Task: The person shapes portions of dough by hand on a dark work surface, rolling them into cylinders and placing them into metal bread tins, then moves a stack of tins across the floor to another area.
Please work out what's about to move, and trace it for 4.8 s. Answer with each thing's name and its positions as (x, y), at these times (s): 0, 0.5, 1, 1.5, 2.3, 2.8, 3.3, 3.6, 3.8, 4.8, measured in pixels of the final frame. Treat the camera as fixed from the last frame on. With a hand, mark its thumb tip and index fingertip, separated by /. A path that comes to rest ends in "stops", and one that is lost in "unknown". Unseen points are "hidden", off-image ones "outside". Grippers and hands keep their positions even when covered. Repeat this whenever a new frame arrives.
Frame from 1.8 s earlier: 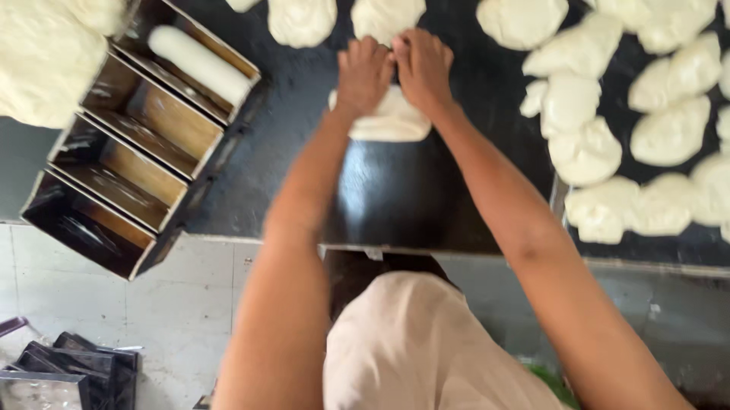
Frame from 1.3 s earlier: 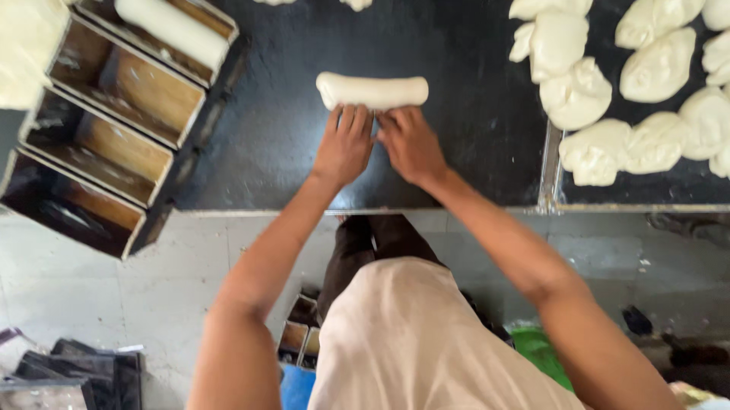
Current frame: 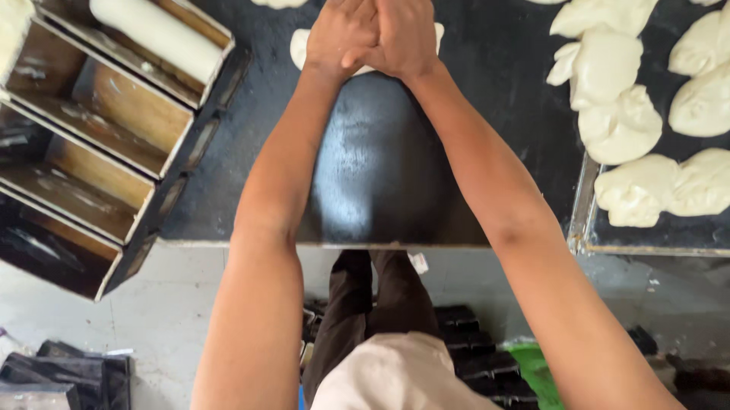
white dough portion: (367, 48) (354, 36) (364, 91) (386, 88) (369, 58) (361, 34) (353, 76) (369, 74) (338, 80) (117, 97)
left hand: (380, 40)/(382, 12) (303, 95)/(259, 73) (343, 99)/(316, 90) (396, 69)/(398, 33) (348, 45)/(341, 6) (365, 26)/(350, 11) (320, 101)/(280, 83) (334, 88)/(295, 86) (285, 78)/(253, 54) outside

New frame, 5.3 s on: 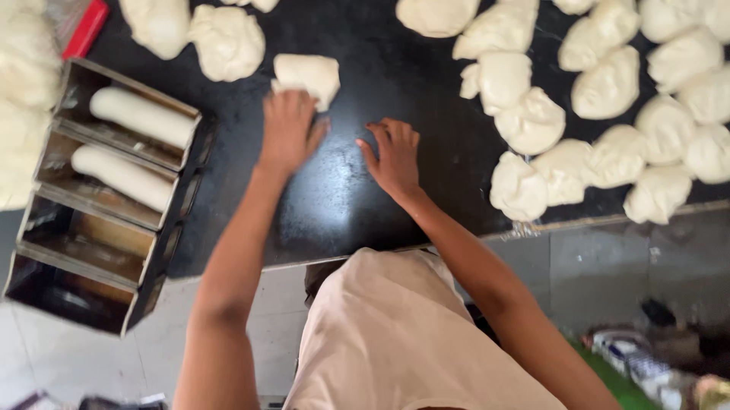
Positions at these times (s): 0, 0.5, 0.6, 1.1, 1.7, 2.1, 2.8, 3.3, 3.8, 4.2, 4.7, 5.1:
white dough portion: (306, 80) (298, 183) (289, 178) (414, 58) (327, 134) (331, 128) (338, 116) (322, 138) (323, 124) (333, 142) (329, 117) (339, 160)
left hand: (326, 125)/(318, 97) (267, 167)/(277, 156) (267, 164)/(280, 161) (232, 100)/(180, 60) (278, 166)/(262, 140) (273, 168)/(260, 145) (271, 165)/(260, 145) (258, 112)/(245, 91) (327, 87)/(306, 59) (369, 206)/(346, 153) (317, 109)/(292, 66) (345, 158)/(330, 130)
right hand: (353, 136)/(365, 120) (273, 157)/(277, 152) (284, 152)/(298, 109) (384, 82)/(432, 51) (316, 142)/(317, 119) (394, 63)/(425, 31) (320, 113)/(333, 90) (303, 94)/(298, 60) (315, 57)/(318, 24) (357, 202)/(347, 154) (360, 73)/(340, 46) (349, 163)/(348, 129)

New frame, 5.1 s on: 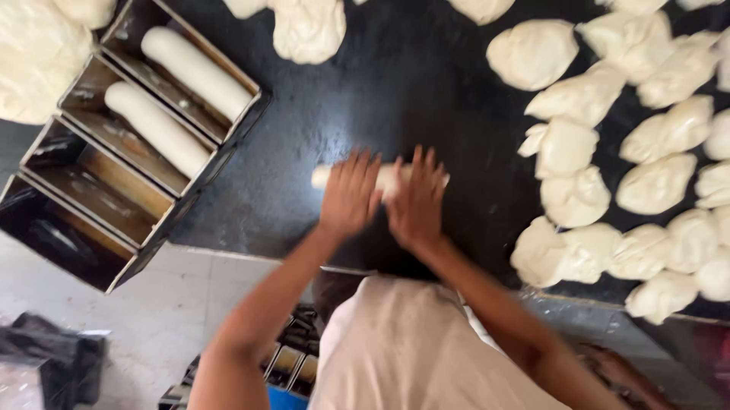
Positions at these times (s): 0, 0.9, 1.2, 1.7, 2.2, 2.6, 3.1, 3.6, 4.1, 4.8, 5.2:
white dough portion: (382, 179) (382, 124) (388, 139) (390, 146) (386, 143) (381, 148) (383, 129) (383, 156) (376, 170) (375, 175) (386, 96)
left hand: (385, 176)/(380, 144) (347, 128)/(339, 107) (324, 140)/(298, 114) (343, 95)/(345, 58) (402, 84)/(406, 49) (366, 61)/(368, 36) (410, 80)/(400, 43) (372, 200)/(381, 175) (392, 170)/(386, 143) (377, 190)/(371, 153) (408, 60)/(399, 52)
right hand: (390, 185)/(400, 150) (419, 122)/(429, 107) (458, 135)/(466, 123) (447, 115)/(438, 90) (396, 79)/(421, 37) (383, 88)/(402, 57) (410, 54)/(419, 23) (367, 217)/(385, 179) (359, 197)/(405, 155) (363, 256)/(401, 185) unknown

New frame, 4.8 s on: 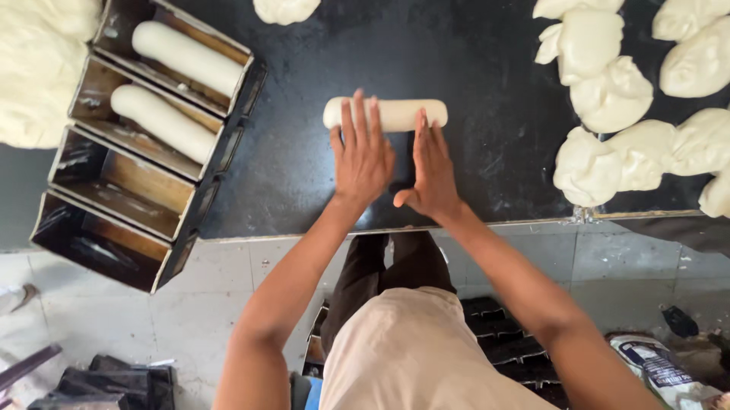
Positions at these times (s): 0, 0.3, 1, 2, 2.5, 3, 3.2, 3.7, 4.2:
white dough portion: (386, 115) (380, 36) (366, 31) (377, 98) (378, 105) (367, 93) (369, 93) (375, 83) (124, 182)
left hand: (392, 135)/(376, 94) outside (321, 105)/(293, 82) (388, 72)/(383, 39) (386, 124)/(372, 78) (372, 111)/(353, 63) (331, 100)/(301, 74) (334, 95)/(313, 83) (87, 187)/(13, 135)

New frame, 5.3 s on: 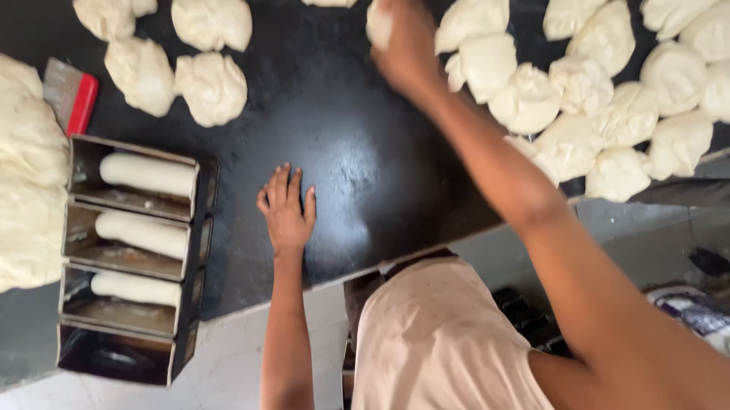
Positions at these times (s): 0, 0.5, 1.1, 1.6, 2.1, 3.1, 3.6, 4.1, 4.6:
white dough portion: (386, 23) (348, 108) (349, 160) (359, 133) (331, 134) (334, 168) (326, 150) (308, 138) (318, 173)
left hand: (311, 189)/(297, 172) (318, 179)/(310, 165) (338, 183)/(322, 154) (297, 179)/(294, 148) (289, 203)/(264, 179) (287, 203)/(270, 183) (287, 201)/(271, 182) (282, 203)/(264, 184) (260, 181)/(249, 163)
right hand: (369, 39)/(375, 8) (324, 110)/(336, 74) (342, 164)/(352, 139) (376, 113)/(383, 99) (335, 140)/(326, 123) (343, 197)/(333, 183) (295, 167)/(297, 136) (293, 144)/(298, 126) (271, 106)/(280, 94)

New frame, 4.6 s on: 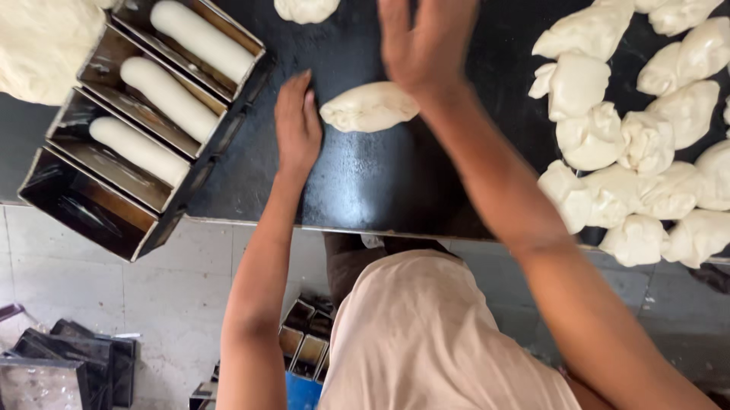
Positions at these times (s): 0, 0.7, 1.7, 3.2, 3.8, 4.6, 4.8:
white dough portion: (371, 107) (382, 97) (387, 84) (389, 87) (390, 91) (395, 82) (397, 84)
left hand: (311, 89)/(308, 65) (377, 46)/(362, 11) (376, 23)/(365, 25) (334, 91)/(318, 66) (375, 24)/(386, 2) (317, 4)/outside (385, 20)/outside
right hand: (375, 6)/(383, 2) (396, 22)/outside (401, 24)/(402, 7) (456, 83)/(467, 70) (412, 46)/(405, 51) (376, 44)/outside outside

